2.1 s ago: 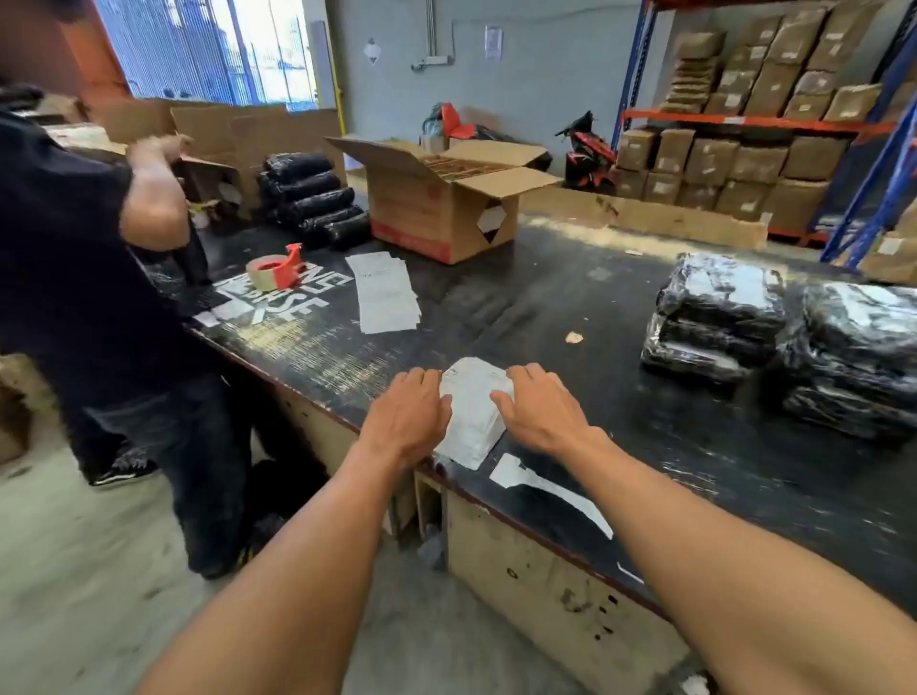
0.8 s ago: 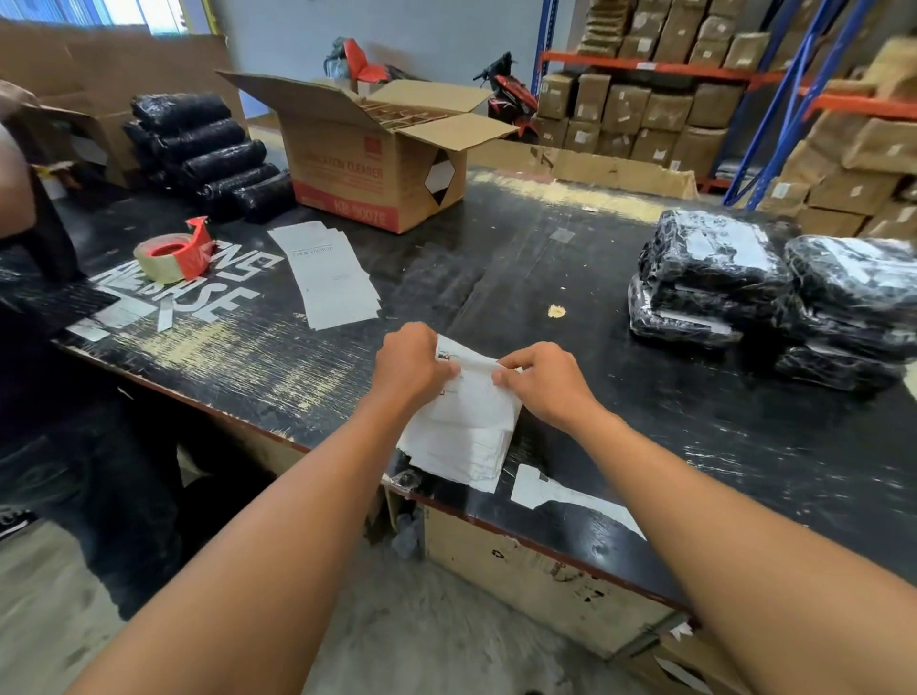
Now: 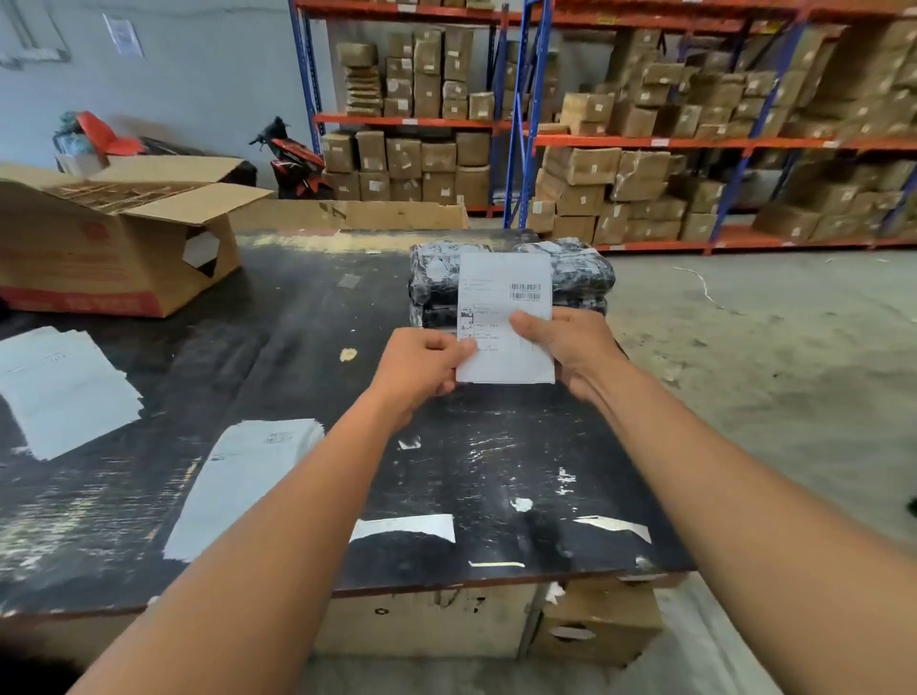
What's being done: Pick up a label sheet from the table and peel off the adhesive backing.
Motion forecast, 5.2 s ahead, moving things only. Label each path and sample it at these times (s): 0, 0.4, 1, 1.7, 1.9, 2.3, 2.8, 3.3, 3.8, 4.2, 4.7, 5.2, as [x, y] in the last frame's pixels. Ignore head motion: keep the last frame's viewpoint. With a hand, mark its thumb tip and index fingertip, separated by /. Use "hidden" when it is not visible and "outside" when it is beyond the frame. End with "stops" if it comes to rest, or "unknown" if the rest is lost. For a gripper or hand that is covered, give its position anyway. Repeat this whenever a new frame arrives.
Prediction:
white shipping label: [504, 318] [587, 319] [614, 313] [609, 301] [608, 301] [593, 324] [572, 303] [567, 284] [561, 392] [564, 384] [553, 374] [552, 378]
left hand: [470, 344]/[466, 364] [538, 383]/[542, 387] [561, 373]/[563, 375] [553, 357]/[558, 359] [552, 355]/[558, 358] [559, 343]/[565, 344] [544, 336]/[550, 340] [546, 338]/[555, 341] [552, 343]/[560, 344] [550, 342]/[560, 341] [552, 331]/[555, 335] [547, 342]/[554, 342]
right hand: [507, 326]/[510, 320] [590, 324]/[591, 318] [616, 314]/[614, 311] [609, 301]/[612, 295] [608, 301]/[607, 294] [589, 331]/[597, 328] [578, 320]/[595, 270] [579, 318]/[580, 229] [556, 333]/[551, 337] [554, 331]/[550, 335] [558, 326]/[551, 332] [563, 327]/[560, 340]

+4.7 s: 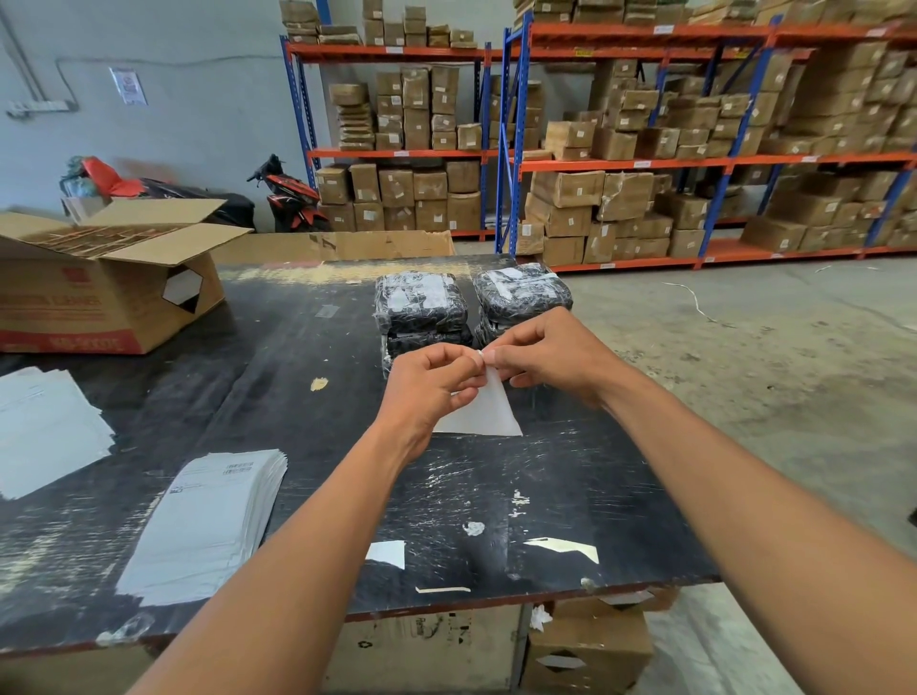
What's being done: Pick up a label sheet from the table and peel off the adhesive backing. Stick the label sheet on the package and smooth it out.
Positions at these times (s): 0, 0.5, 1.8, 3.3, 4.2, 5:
white shipping label: [481, 400] [481, 404] [474, 344] [518, 343] [408, 333] [389, 295]
white label backing paper: hidden hidden hidden [339, 402] [301, 408] [267, 412]
left hand: [483, 359]/[484, 362] [478, 370]/[483, 370] [451, 367]/[456, 358] [327, 406]/[330, 400] [266, 395]/[256, 398] [371, 251]/[378, 290]
right hand: [486, 354]/[482, 360] [493, 354]/[489, 367] [537, 349]/[512, 350] [557, 343]/[545, 331] [440, 327]/[435, 319] [400, 270]/[397, 280]

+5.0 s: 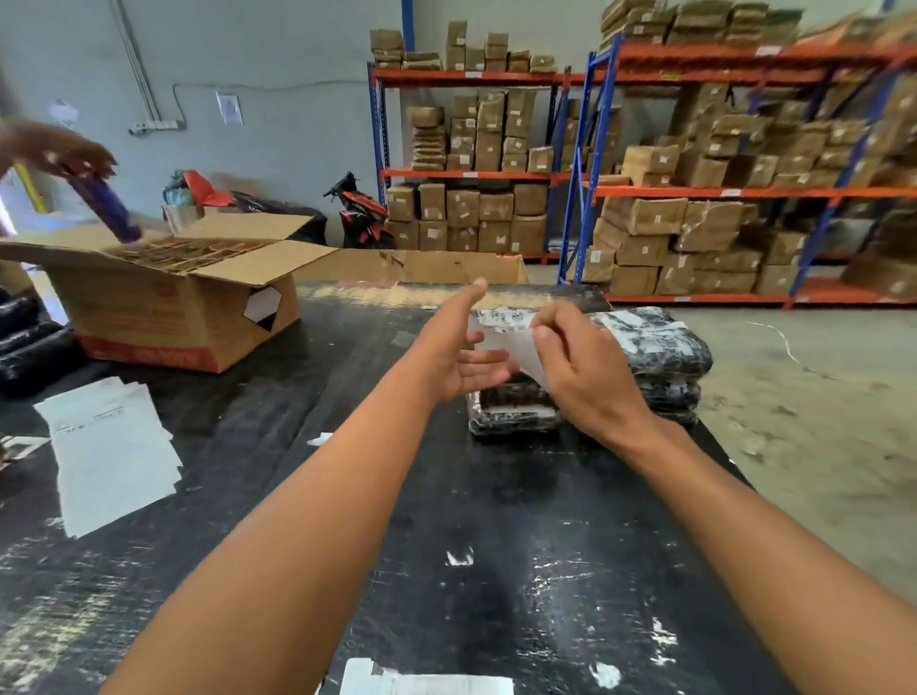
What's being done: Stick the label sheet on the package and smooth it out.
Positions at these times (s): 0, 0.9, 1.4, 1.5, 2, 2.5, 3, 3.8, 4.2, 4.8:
white shipping label: [519, 353] [670, 313] [662, 281] [655, 283] [644, 320] [641, 318] [640, 323] stops
left hand: [494, 293]/[492, 338] [649, 303]/[638, 283] [634, 275]/[633, 273] [630, 277]/[627, 273] [618, 306]/[607, 300] [615, 307]/[598, 303] [617, 312]/[608, 308] [628, 326]/[620, 317] [626, 325]/[632, 318] [617, 325]/[614, 314]
right hand: [537, 323]/[532, 336] [693, 296]/[698, 303] [677, 277]/[677, 277] [672, 278]/[674, 280] [664, 312]/[672, 300] [661, 312]/[669, 302] [662, 317]/[664, 309] [654, 315]/[656, 308] [658, 313]/[635, 304] [666, 320]/[652, 319]

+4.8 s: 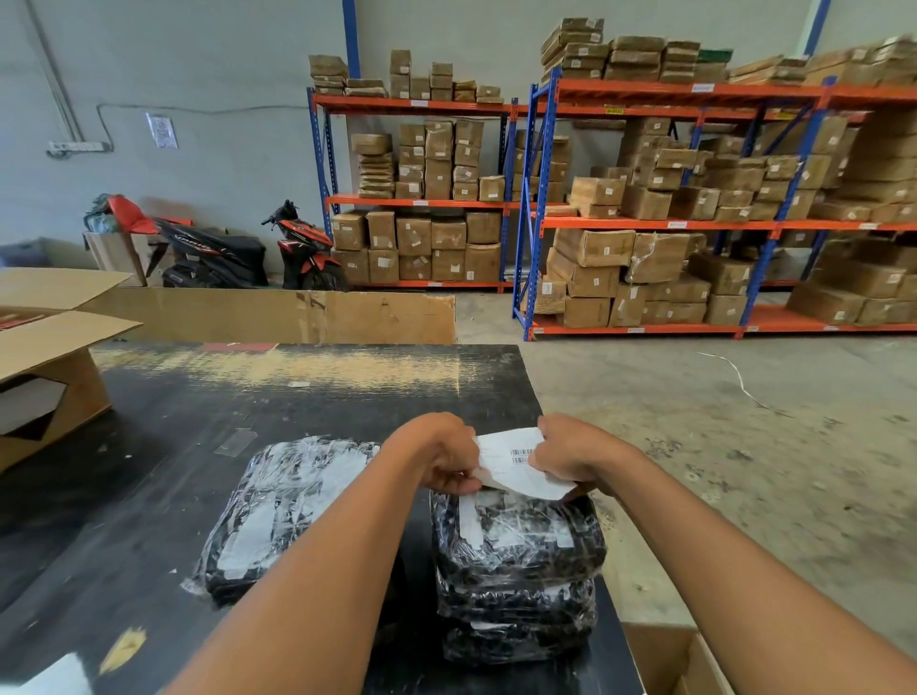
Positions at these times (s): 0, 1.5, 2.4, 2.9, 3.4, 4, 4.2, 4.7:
white shipping label: [516, 461] [512, 482] [511, 484] [511, 491] [509, 489] [510, 488] [511, 485] [508, 477]
black plastic-wrapped package: [517, 523] [517, 523] [517, 523] [517, 523] [517, 523] [517, 523] [517, 523] [511, 498]
left hand: [479, 462]/[485, 435] [462, 514]/[476, 531] [468, 527]/[466, 523] [473, 534]/[459, 521] [500, 526]/[454, 495] [459, 529]/[463, 496] [444, 486]/[455, 499] [448, 451]/[456, 490]
right hand: [549, 454]/[536, 443] [575, 492]/[557, 510] [570, 510]/[569, 506] [577, 521]/[590, 524] [534, 530]/[589, 529] [558, 532]/[593, 527] [579, 494]/[589, 510] [560, 444]/[559, 480]

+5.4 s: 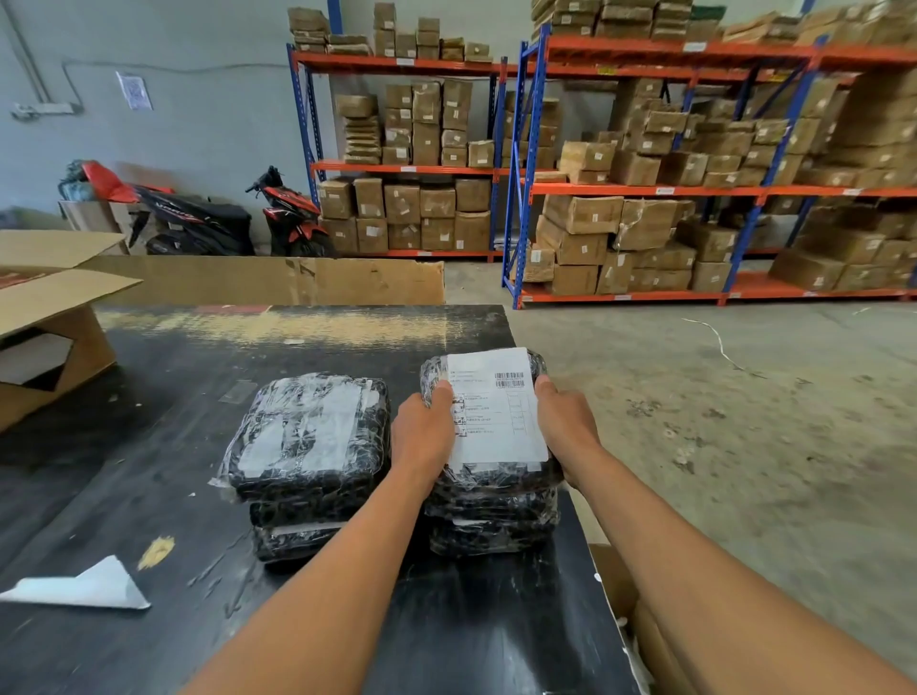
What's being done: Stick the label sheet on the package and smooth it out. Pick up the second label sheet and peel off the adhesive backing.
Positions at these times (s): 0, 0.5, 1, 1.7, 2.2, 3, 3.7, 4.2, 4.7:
white shipping label: [491, 407] [498, 398] [500, 384] [494, 482] outside outside outside stops
black plastic-wrapped package: [489, 421] [495, 413] [497, 400] [490, 504] outside outside outside stops
left hand: [443, 377]/[430, 414] [444, 367]/[443, 396] [452, 349]/[443, 369] [449, 453]/[434, 463] outside outside outside outside outside
right hand: [549, 378]/[544, 414] [550, 368]/[538, 404] [547, 369]/[523, 383] [548, 459]/[534, 493] outside outside outside outside outside

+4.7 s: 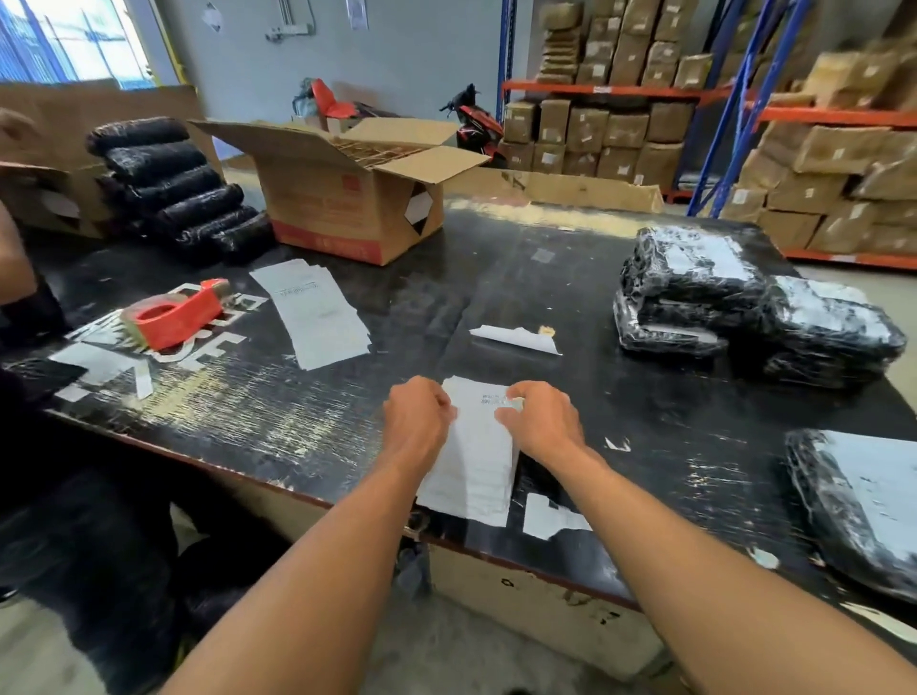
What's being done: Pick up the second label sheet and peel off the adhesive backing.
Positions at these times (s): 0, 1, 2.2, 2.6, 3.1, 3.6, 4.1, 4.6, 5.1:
white shipping label: [471, 446] [503, 369] [868, 390] [874, 380] [854, 379] [853, 384] [865, 383] [795, 364] [792, 367]
left hand: [445, 409]/[450, 411] [467, 325]/[471, 328] [783, 310]/[790, 323] [792, 306]/[802, 317] [772, 308]/[780, 321] [772, 310]/[782, 324] [794, 312]/[801, 324] [814, 301]/[832, 314] [823, 298]/[836, 307]
right hand: [501, 410]/[504, 397] [533, 352]/[534, 343] [847, 348]/[842, 342] [847, 342]/[841, 340] [830, 340]/[823, 337] [832, 346]/[825, 341] [839, 345]/[828, 342] [843, 305]/[850, 305] [844, 292]/[835, 300]

